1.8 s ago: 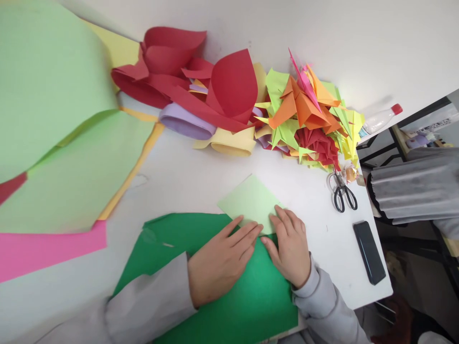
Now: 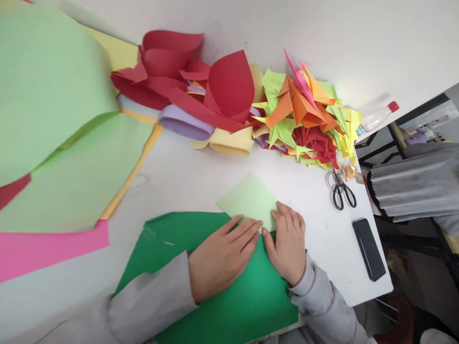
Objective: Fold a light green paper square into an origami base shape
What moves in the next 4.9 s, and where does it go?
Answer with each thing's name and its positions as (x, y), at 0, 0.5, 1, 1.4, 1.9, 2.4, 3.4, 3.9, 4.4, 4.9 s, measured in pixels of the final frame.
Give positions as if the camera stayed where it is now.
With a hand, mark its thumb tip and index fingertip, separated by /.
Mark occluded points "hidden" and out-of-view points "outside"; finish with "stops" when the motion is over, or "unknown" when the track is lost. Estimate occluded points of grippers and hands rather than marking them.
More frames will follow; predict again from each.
right hand: (267, 228)/(270, 214) (270, 229)/(271, 212) (261, 256)/(263, 234) (274, 245)/(268, 233) (301, 239)/(296, 227) (309, 234)/(305, 224) (301, 240)/(296, 229) (275, 223)/(280, 206) (275, 222)/(279, 206) (265, 229)/(279, 207)

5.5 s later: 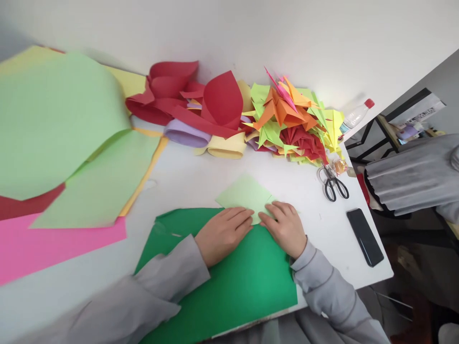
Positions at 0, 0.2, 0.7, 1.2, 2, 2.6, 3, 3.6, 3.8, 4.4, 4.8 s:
light green origami paper: (249, 196) (251, 194) (255, 190) (245, 189) (239, 184) (243, 186) (264, 208) (275, 202) (272, 202) (269, 209) (270, 203)
left hand: (253, 225)/(254, 222) (253, 224)/(255, 224) (253, 218)/(259, 217) (242, 214)/(252, 215) (231, 206)/(240, 207) (228, 206)/(237, 207) (229, 222)/(247, 222) (246, 211)/(248, 210) (252, 211)/(250, 213) (244, 207)/(245, 219) (251, 214)/(247, 220)
right hand: (261, 224)/(259, 215) (261, 222)/(257, 217) (262, 217)/(257, 217) (272, 212)/(269, 211) (289, 203)/(284, 203) (289, 206)/(290, 213) (299, 193)/(288, 194) (288, 203)/(300, 179) (279, 211)/(291, 183) (274, 219)/(276, 209) (276, 215)/(278, 205)

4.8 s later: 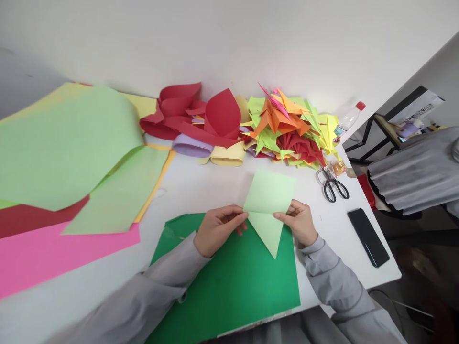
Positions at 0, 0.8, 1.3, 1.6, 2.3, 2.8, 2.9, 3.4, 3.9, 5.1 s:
left hand: (250, 216)/(247, 222) (245, 221)/(250, 218) (240, 228)/(251, 227) (245, 235)/(256, 233) (248, 238)/(258, 237) (249, 238)/(262, 234) (249, 239)/(262, 234) (242, 235)/(265, 233) (242, 237)/(260, 238) (239, 238)/(256, 239)
right hand: (274, 216)/(276, 207) (280, 218)/(282, 195) (276, 232)/(266, 230) (273, 217)/(280, 215) (272, 205)/(275, 202) stops

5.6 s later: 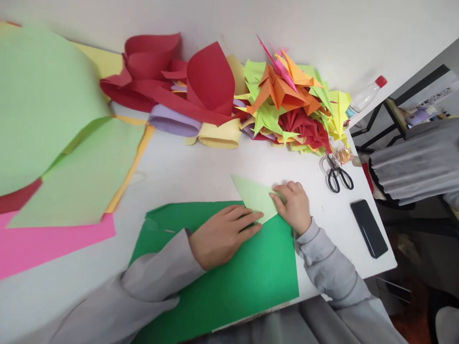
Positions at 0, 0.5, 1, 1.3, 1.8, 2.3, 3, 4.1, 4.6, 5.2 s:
left hand: (246, 232)/(261, 227) (251, 229)/(264, 221) (251, 230)/(263, 222) (252, 230)/(265, 221) (253, 235)/(264, 223) (253, 233)/(264, 223) (256, 237)/(266, 222) (259, 241)/(265, 227) stops
right hand: (272, 194)/(273, 190) (272, 195)/(274, 190) (272, 195)/(274, 190) (268, 206)/(274, 186) (275, 215)/(282, 183) (302, 197)/(307, 175) (272, 215)/(270, 211) (298, 199)/(299, 201) (303, 193)/(304, 197) (266, 219)/(269, 213)

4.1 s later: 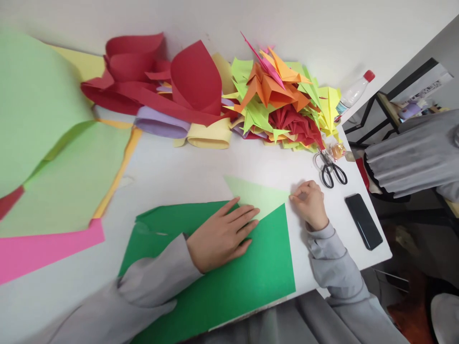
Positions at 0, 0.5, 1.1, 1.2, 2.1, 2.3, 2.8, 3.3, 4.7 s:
light green origami paper: (259, 198) (259, 198) (253, 195) (252, 195) (252, 198) (251, 196) (253, 195) (252, 201) (247, 195)
left hand: (253, 239)/(259, 225) (253, 237)/(259, 225) (256, 236)/(259, 223) (256, 236)/(262, 223) (243, 233)/(246, 235) (249, 227)/(253, 224) (250, 226)/(256, 226) (247, 230)/(254, 231) (247, 222)/(251, 224)
right hand: (292, 196)/(293, 198) (297, 190)/(298, 193) (261, 217)/(263, 211) (261, 217)/(262, 212) (261, 218)/(263, 212) (258, 223)/(262, 212) (258, 218)/(254, 218) (254, 225)/(259, 231) (259, 218)/(252, 216)

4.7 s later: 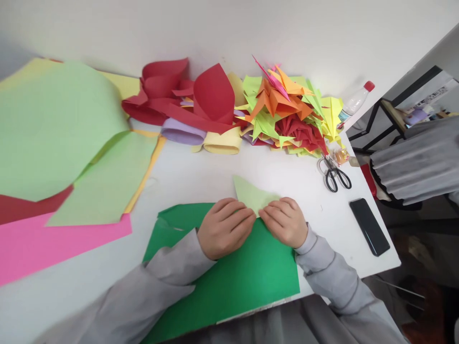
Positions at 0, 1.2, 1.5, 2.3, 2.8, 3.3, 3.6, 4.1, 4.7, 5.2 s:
light green origami paper: (254, 196) (264, 193) (268, 194) (267, 196) (264, 197) (254, 194) (253, 191) (266, 207) (267, 204) (267, 217)
left hand: (254, 220)/(257, 222) (253, 216)/(256, 218) (256, 225)/(258, 225) (254, 223)/(260, 220) (254, 229)/(260, 229) (240, 215)/(247, 216) (232, 209)/(242, 210) (235, 227)/(253, 223) (246, 204)/(242, 197) (249, 209)/(247, 200)
right hand: (265, 217)/(259, 216) (267, 216)/(265, 218) (262, 218)/(261, 220) (265, 218)/(263, 221) (258, 225)/(260, 226) (282, 206)/(276, 201) (299, 194)/(293, 189) (282, 205)/(274, 194) (275, 210)/(276, 200) (273, 212)/(271, 202)

